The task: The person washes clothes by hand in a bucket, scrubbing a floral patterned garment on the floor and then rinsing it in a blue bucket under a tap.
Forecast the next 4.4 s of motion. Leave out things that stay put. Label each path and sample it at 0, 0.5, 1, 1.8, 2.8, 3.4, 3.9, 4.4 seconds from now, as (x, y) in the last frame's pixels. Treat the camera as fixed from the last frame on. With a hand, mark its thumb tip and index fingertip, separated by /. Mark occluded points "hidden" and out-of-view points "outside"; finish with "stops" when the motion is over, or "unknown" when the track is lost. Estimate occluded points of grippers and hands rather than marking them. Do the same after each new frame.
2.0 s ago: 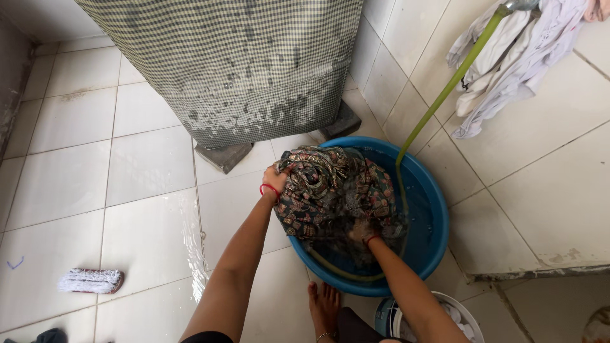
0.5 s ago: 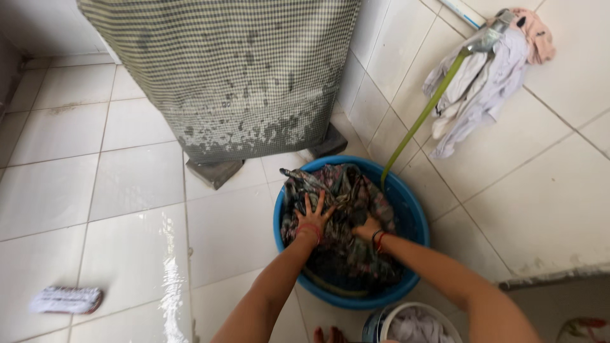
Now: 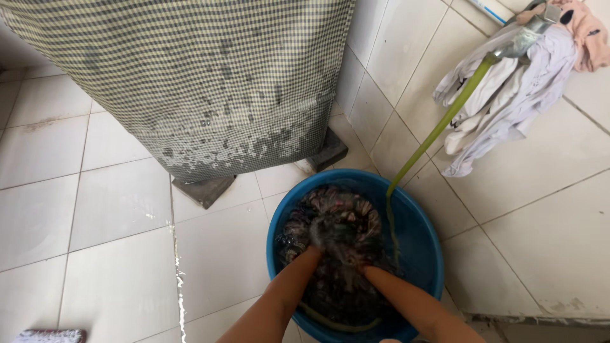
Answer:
floral patterned garment: (338, 243) (335, 247) (344, 251) (340, 243) (343, 250) (346, 247) (383, 230) (342, 243)
left hand: (322, 251)/(332, 231) (328, 266)/(328, 241) (362, 299)/(334, 243) (336, 266)/(329, 256) (327, 244)/(339, 230) (337, 245)/(335, 227) (342, 271)/(327, 219) (342, 281)/(325, 228)
right hand: (338, 268)/(343, 248) (341, 263)/(340, 239) (355, 225)/(361, 196) (350, 234)/(357, 226) (347, 262)/(363, 245) (359, 227)/(376, 226) (475, 116)/(474, 116) (362, 192)/(380, 180)

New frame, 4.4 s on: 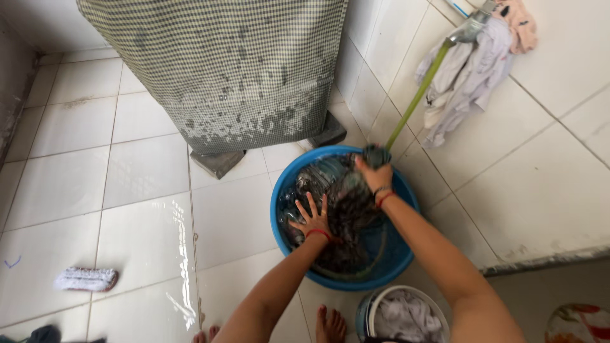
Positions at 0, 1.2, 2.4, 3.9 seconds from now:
floral patterned garment: (338, 205) (338, 207) (339, 213) (353, 198)
left hand: (337, 239)/(323, 192) (315, 230)/(331, 195) (322, 237)/(327, 197) (305, 238)/(302, 201)
right hand: (357, 159)/(374, 149) (340, 183)/(352, 164) (346, 197)/(371, 176) (415, 104)/(417, 98)

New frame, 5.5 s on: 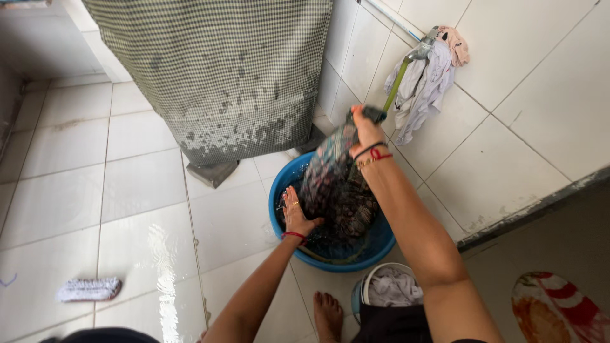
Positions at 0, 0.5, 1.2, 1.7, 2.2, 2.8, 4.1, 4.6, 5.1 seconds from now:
floral patterned garment: (334, 176) (330, 145) (300, 130) (238, 134) (42, 183) outside outside outside outside
left hand: (323, 221)/(294, 188) (344, 183)/(295, 188) (271, 86)/(265, 83) (207, 65)/(215, 45) outside outside outside outside outside
right hand: (357, 106)/(353, 112) (402, 40)/(394, 43) (480, 65)/(470, 68) (309, 107)/(323, 95) outside/(49, 147) outside outside outside (41, 319)/(19, 308)

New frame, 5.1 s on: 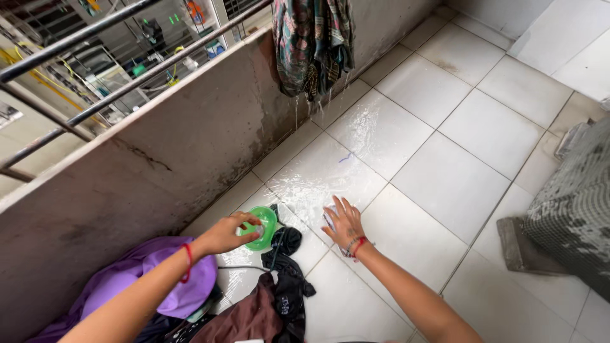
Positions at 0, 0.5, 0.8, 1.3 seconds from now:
white soap bar: (250, 341) (250, 341) (250, 341) outside
left hand: (254, 229)/(255, 218) (305, 213)/(306, 201) (266, 260)/(263, 247) outside/(245, 339)
right hand: (323, 225)/(324, 204) (369, 239)/(373, 225) (282, 298)/(280, 285) (286, 329)/(288, 310)

